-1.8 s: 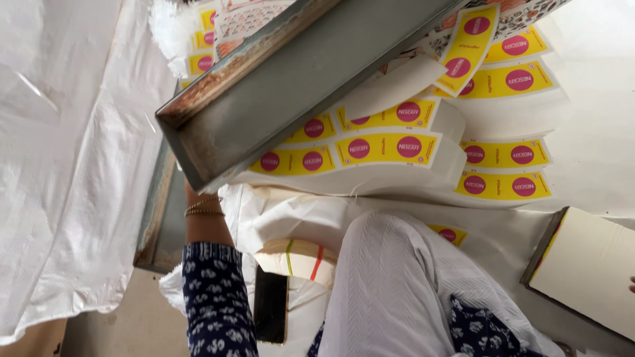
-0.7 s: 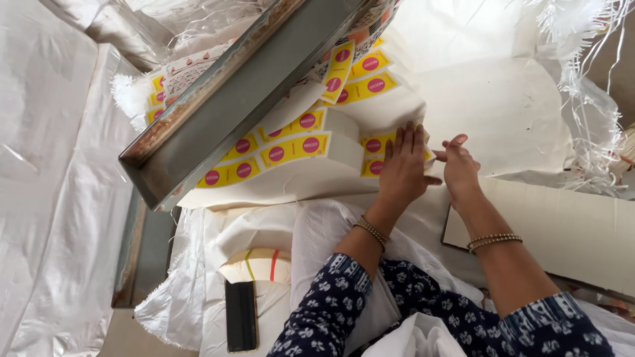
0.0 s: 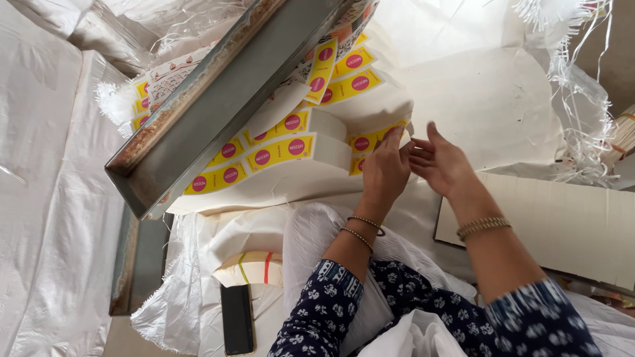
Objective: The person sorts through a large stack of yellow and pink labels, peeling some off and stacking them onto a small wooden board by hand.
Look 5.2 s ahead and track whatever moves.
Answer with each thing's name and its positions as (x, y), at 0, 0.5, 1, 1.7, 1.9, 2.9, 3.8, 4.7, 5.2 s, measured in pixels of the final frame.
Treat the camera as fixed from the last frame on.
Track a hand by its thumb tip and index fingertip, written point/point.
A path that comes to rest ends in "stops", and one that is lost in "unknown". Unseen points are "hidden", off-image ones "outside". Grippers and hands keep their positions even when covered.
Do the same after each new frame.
bunch of yellow and pink labels: (380, 149) (381, 148) (378, 145) (366, 140) (378, 142) (373, 145) (388, 143) (445, 199) (508, 243)
left hand: (411, 145)/(404, 127) (305, 115)/(298, 94) (303, 115)/(294, 91) (302, 114)/(291, 89) (302, 115)/(292, 90) (303, 114)/(293, 89) (303, 113)/(292, 88) (434, 184)/(434, 175) (496, 252)/(476, 221)
right hand: (433, 126)/(414, 140) (390, 136)/(392, 135) (395, 143)/(390, 136) (359, 142)/(371, 132) (369, 141)/(380, 132) (369, 148)/(389, 133) (394, 144)/(411, 133) (485, 195)/(476, 183) (504, 250)/(519, 236)

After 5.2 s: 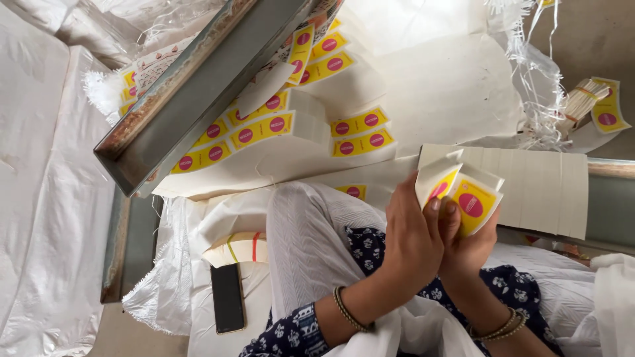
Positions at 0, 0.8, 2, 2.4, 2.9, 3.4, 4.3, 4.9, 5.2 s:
bunch of yellow and pink labels: (456, 196) (449, 209) (440, 211) (437, 212) (427, 220) (498, 198) (351, 224) (282, 251) (285, 250)
left hand: (438, 199)/(422, 174) (429, 215)/(412, 191) (418, 207)/(410, 193) (412, 216)/(402, 195) (397, 221)/(399, 200) (300, 182)/(315, 178) (276, 232)/(283, 217) (213, 290)/(237, 241) (247, 280)/(231, 233)
right hand: (451, 202)/(466, 189) (443, 220)/(456, 210) (449, 205)/(452, 198) (444, 213)/(454, 203) (448, 219)/(450, 203) (511, 180)/(497, 174) (346, 250)/(351, 204) (298, 273)/(287, 220) (299, 271)/(289, 223)

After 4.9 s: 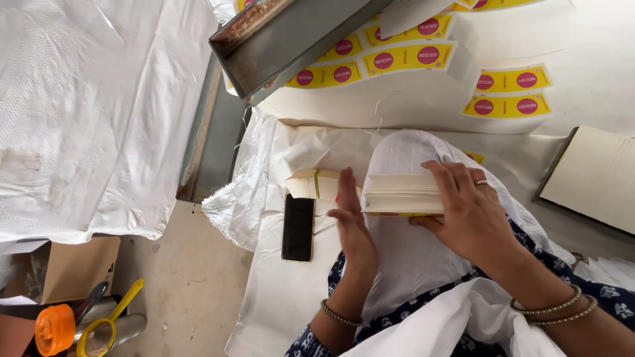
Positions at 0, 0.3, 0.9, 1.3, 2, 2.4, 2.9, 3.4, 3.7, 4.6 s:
bunch of yellow and pink labels: (407, 195) (411, 196) (425, 200) (428, 207) (412, 181) (408, 182) (410, 185) (418, 180) (417, 196) (418, 187)
left hand: (335, 212)/(354, 172) (391, 212)/(370, 159) (440, 222)/(411, 164) (417, 228)/(408, 167) (368, 196)/(361, 140) (336, 198)/(348, 158) (369, 182)/(362, 160) (414, 145)/(405, 135) (407, 164)/(403, 148) (433, 196)/(411, 158)
right hand: (416, 223)/(426, 164) (417, 222)/(427, 168) (514, 174)/(450, 150) (430, 245)/(437, 162) (396, 208)/(415, 148) (412, 199)/(418, 154) (406, 204)/(415, 164) (405, 203)/(432, 164) (414, 211)/(430, 176) (414, 210)/(427, 164)

